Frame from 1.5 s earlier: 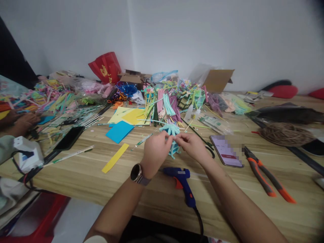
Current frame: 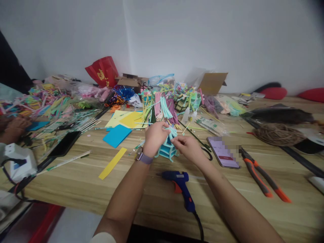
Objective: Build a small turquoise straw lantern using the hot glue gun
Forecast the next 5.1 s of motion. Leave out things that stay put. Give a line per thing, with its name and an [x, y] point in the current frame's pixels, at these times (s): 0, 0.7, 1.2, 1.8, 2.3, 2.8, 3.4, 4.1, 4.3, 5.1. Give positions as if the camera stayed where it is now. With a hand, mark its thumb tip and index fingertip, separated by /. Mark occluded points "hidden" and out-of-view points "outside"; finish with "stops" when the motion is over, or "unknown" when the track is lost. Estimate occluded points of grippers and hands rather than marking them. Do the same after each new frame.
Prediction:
right hand: [172, 140]/[178, 149] [170, 148]/[174, 148] stops

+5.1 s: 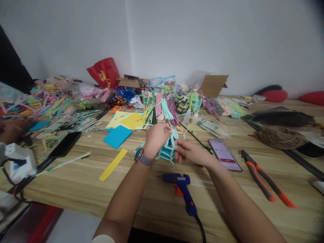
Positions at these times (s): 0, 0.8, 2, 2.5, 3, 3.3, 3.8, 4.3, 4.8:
turquoise straw lantern: [167, 146] [167, 147] [168, 148] [160, 144] [160, 145] [166, 142] stops
short bent turquoise strip: hidden hidden hidden [184, 139] [182, 133] [181, 129] [170, 132] stops
left hand: [170, 132]/[171, 131] [172, 128]/[171, 132] [170, 132]/[169, 132] [156, 130]/[161, 123] [156, 132]/[160, 128] [163, 134]/[167, 127] stops
right hand: [171, 149]/[176, 151] [171, 149]/[174, 152] [179, 143]/[182, 149] [187, 140]/[187, 142] [172, 139]/[170, 139] [181, 128]/[179, 129] [169, 135]/[171, 136] [169, 138]/[170, 140] [170, 139]/[171, 142]

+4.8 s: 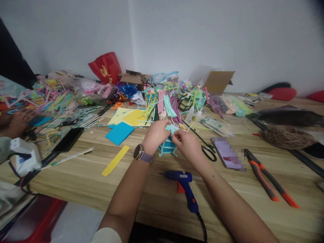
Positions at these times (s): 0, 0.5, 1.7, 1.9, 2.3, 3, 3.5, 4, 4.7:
short bent turquoise strip: [172, 131] [172, 132] [171, 131] [171, 131] [170, 131] [171, 133] [171, 134] [172, 133] [195, 152]
left hand: [167, 131]/[171, 124] [171, 127]/[171, 126] [167, 130]/[169, 124] [166, 129]/[168, 124] [165, 129]/[167, 123] [169, 127]/[168, 124] [168, 127]/[168, 124] [170, 126]/[168, 122] [169, 142]/[170, 136]
right hand: [172, 136]/[173, 140] [173, 136]/[173, 139] [173, 139]/[172, 139] [174, 139]/[173, 138] [172, 139]/[171, 137] [172, 143]/[173, 139] [171, 143]/[173, 139] [171, 136]/[176, 133] [196, 160]/[198, 163]

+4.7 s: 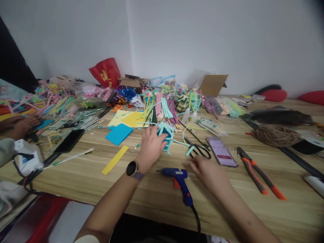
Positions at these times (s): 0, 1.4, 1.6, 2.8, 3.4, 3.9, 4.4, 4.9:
blue hot glue gun: [179, 180] [192, 150] [190, 151] stops
right hand: [191, 158]/[193, 161] [183, 152]/[183, 152] [180, 153]/[181, 154] [178, 153]/[181, 154] [178, 153]/[181, 156] [179, 153]/[182, 157] stops

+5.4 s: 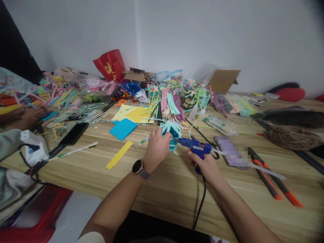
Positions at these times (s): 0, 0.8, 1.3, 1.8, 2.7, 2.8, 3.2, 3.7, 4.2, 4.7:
blue hot glue gun: [198, 150] [198, 152] [198, 140] [194, 140] [195, 140] [195, 140] [195, 140] [195, 140] [206, 155] [192, 174]
right hand: [188, 152]/[191, 157] [189, 153]/[190, 156] [186, 141]/[189, 147] [183, 141]/[186, 147] [184, 140]/[189, 148] [185, 140]/[188, 148] [185, 140]/[189, 148] [185, 140]/[190, 149] [197, 156]/[195, 156] [188, 181]/[204, 184]

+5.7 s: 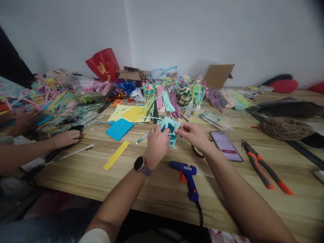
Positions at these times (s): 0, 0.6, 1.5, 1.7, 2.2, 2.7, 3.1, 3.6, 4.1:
turquoise straw lantern: [169, 132] [168, 132] [168, 132] [168, 133] [166, 135] stops
short bent turquoise strip: [177, 127] [173, 127] [173, 128] [172, 128] [171, 126] stops
left hand: [168, 136]/[168, 133] [170, 136]/[167, 134] [168, 134]/[168, 132] [168, 134]/[168, 133] [165, 126]/[171, 120] [164, 125]/[170, 119] [167, 122]/[171, 120] stops
right hand: [175, 131]/[179, 134] [171, 132]/[175, 134] [171, 133]/[173, 134] [170, 132]/[173, 134] [170, 131]/[172, 134] [170, 131]/[172, 134] [170, 131]/[171, 134] [170, 135]/[170, 128] [170, 134]/[171, 127]

